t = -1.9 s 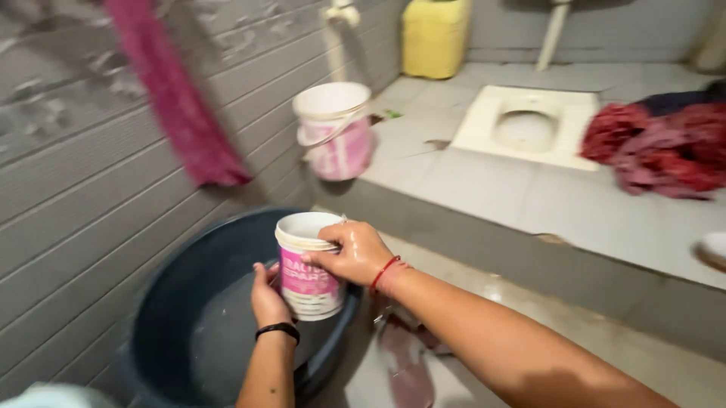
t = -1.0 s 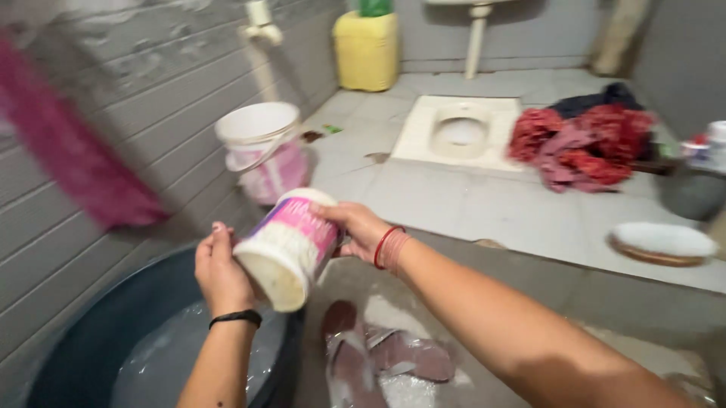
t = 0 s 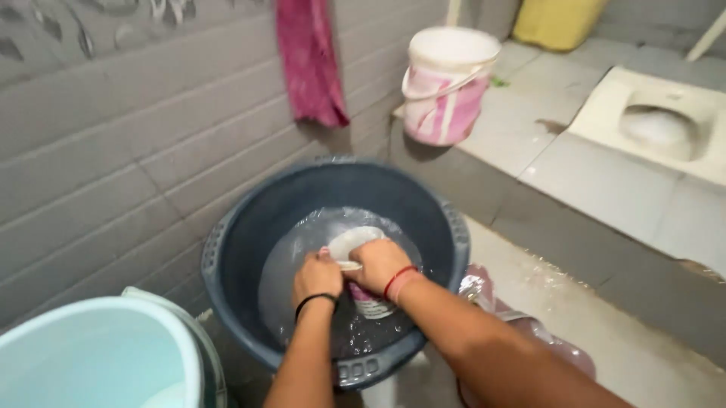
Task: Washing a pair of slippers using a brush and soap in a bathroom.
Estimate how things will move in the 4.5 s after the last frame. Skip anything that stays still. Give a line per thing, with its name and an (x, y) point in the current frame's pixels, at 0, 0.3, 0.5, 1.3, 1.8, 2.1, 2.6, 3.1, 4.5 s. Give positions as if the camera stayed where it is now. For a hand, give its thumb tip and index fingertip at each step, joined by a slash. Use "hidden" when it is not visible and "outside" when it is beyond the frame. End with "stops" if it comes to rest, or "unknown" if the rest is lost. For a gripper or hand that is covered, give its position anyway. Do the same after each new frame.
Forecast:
small white paint tub with pink and purple label: (365, 272) (388, 234) (477, 188) (424, 210) (351, 304) (349, 275) (373, 285) (370, 289) (370, 294)
left hand: (324, 247)/(320, 256) (325, 214)/(349, 223) (390, 175)/(417, 178) (371, 174)/(389, 199) (319, 287)/(309, 284) (331, 272)/(326, 273) (354, 272)/(345, 273) (359, 279)/(341, 275) (356, 287)/(336, 281)
right hand: (346, 272)/(355, 261) (399, 221)/(412, 215) (531, 153)/(523, 167) (456, 173)/(448, 182) (332, 291)/(346, 287) (333, 275)/(338, 259) (370, 315)/(382, 302) (366, 318)/(378, 306) (364, 328)/(384, 315)

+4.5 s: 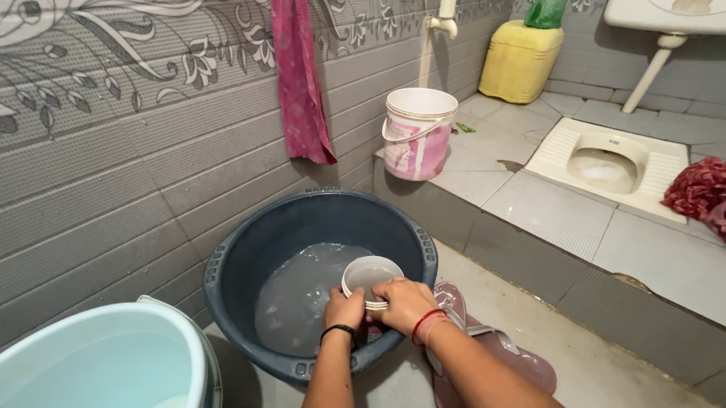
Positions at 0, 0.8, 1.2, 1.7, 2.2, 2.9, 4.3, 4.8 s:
small white paint tub with pink and purple label: (372, 292) (370, 292) (369, 292) (372, 267) (521, 181) (444, 203) (397, 258) (596, 105)
left hand: (359, 289)/(340, 286) (358, 289)/(341, 286) (357, 288)/(342, 286) (326, 260)/(352, 270) (447, 167)/(467, 173) (402, 175)/(413, 194) (341, 229)/(374, 237) (519, 105)/(541, 119)
right hand: (369, 316)/(385, 306) (366, 317)/(384, 306) (366, 316)/(384, 306) (379, 284)/(402, 274) (571, 150)/(564, 154) (464, 185)/(474, 185) (419, 246)/(415, 228) (659, 118)/(620, 115)

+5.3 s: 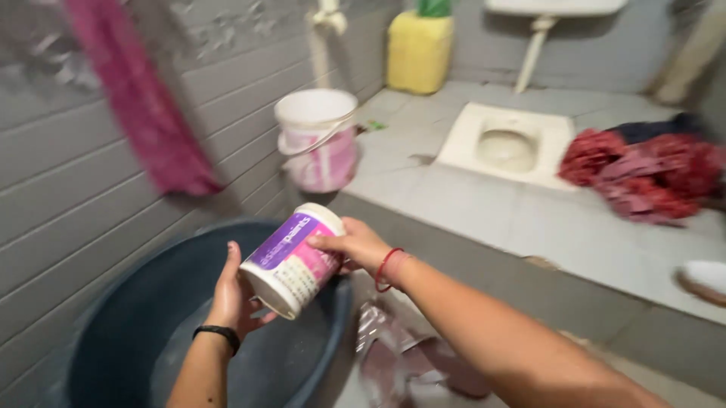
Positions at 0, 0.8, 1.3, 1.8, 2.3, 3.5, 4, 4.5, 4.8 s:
small white paint tub with pink and purple label: (294, 261) (241, 341) (322, 276) (470, 142) (519, 347) (536, 368) stops
large dark blue-grey plastic basin: (204, 323) (204, 323) (204, 323) (204, 323) (204, 323) (219, 363) outside (277, 350) (272, 340)
left hand: (233, 244)/(271, 261) (248, 351)/(237, 341) (243, 242)/(302, 253) (350, 142)/(384, 154) (239, 359)/(230, 355) (94, 396)/(73, 399) (112, 278)/(106, 294) (278, 267)/(208, 241) (261, 263)/(196, 242)
right hand: (309, 239)/(313, 242) (263, 340)/(263, 308) (332, 238)/(337, 225) (502, 128)/(478, 137) (475, 308)/(477, 304) (320, 402)/(304, 372) (325, 367)/(351, 342) (316, 287)/(332, 259) (351, 271)/(361, 281)

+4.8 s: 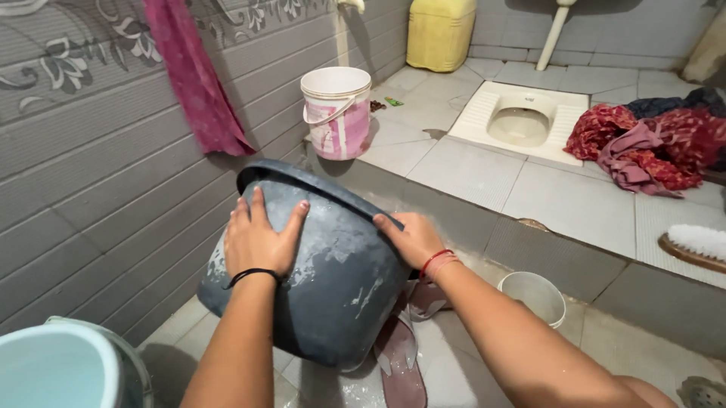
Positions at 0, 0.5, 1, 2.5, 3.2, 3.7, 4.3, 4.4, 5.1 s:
large dark blue-grey plastic basin: (311, 266) (310, 265) (304, 258) (317, 238) (262, 281) (260, 280) (270, 271) stops
left hand: (304, 204)/(252, 188) (302, 205)/(253, 189) (280, 207)/(253, 201) (239, 182)/(226, 181) (261, 291)/(246, 306) (289, 327)/(272, 340) (201, 304)/(185, 304) (185, 279)/(167, 280) (69, 205)/(57, 206)
right hand: (376, 218)/(385, 232) (369, 214)/(381, 233) (351, 198)/(375, 230) (346, 206)/(351, 205) (348, 310)/(322, 295) (329, 352)/(305, 297) (295, 333)/(256, 277) (273, 308)/(233, 251) (109, 145)/(39, 95)

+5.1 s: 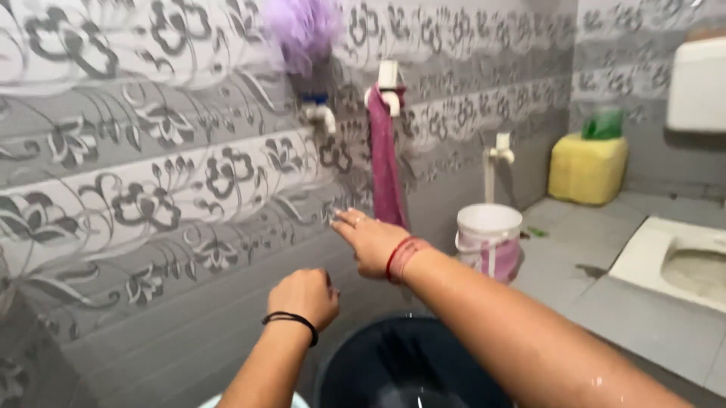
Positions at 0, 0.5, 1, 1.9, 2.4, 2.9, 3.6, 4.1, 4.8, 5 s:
white tap with blue handle: (319, 111) (319, 111) (319, 111) (316, 98) hidden hidden (341, 95) hidden hidden hidden
left hand: (334, 291)/(324, 290) (344, 217)/(334, 211) (338, 177)/(315, 147) (300, 94)/(301, 90) (339, 73)/(311, 75) (349, 59)/(304, 40) (369, 258)/(353, 253) (422, 399)/(414, 390) (410, 361)/(393, 357) (400, 339)/(388, 339)
right hand: (362, 256)/(334, 223) (396, 247)/(372, 217) (386, 198)/(364, 165) (311, 123)/(319, 77) (311, 93)/(306, 78) (333, 71)/(317, 80) (426, 331)/(417, 312) outside/(435, 402) (446, 392)/(442, 394) (442, 379)/(440, 377)

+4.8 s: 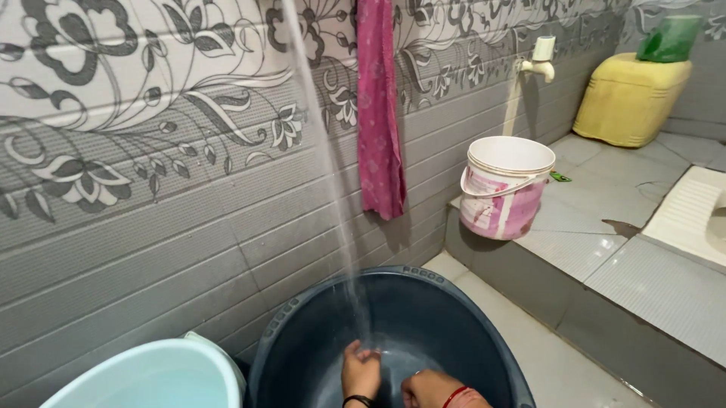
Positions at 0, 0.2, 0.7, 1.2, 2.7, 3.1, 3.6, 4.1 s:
left hand: (378, 350)/(358, 343) (366, 326)/(354, 321) (349, 327)/(350, 323) (325, 333)/(327, 335) (335, 306)/(349, 299) (334, 302)/(350, 298) (332, 291)/(348, 288) (326, 293)/(341, 289)
right hand: (415, 403)/(411, 404) (411, 391)/(409, 388) outside outside (376, 289)/(360, 296) (377, 284)/(360, 292) (383, 273)/(360, 281) (382, 275)/(361, 287)

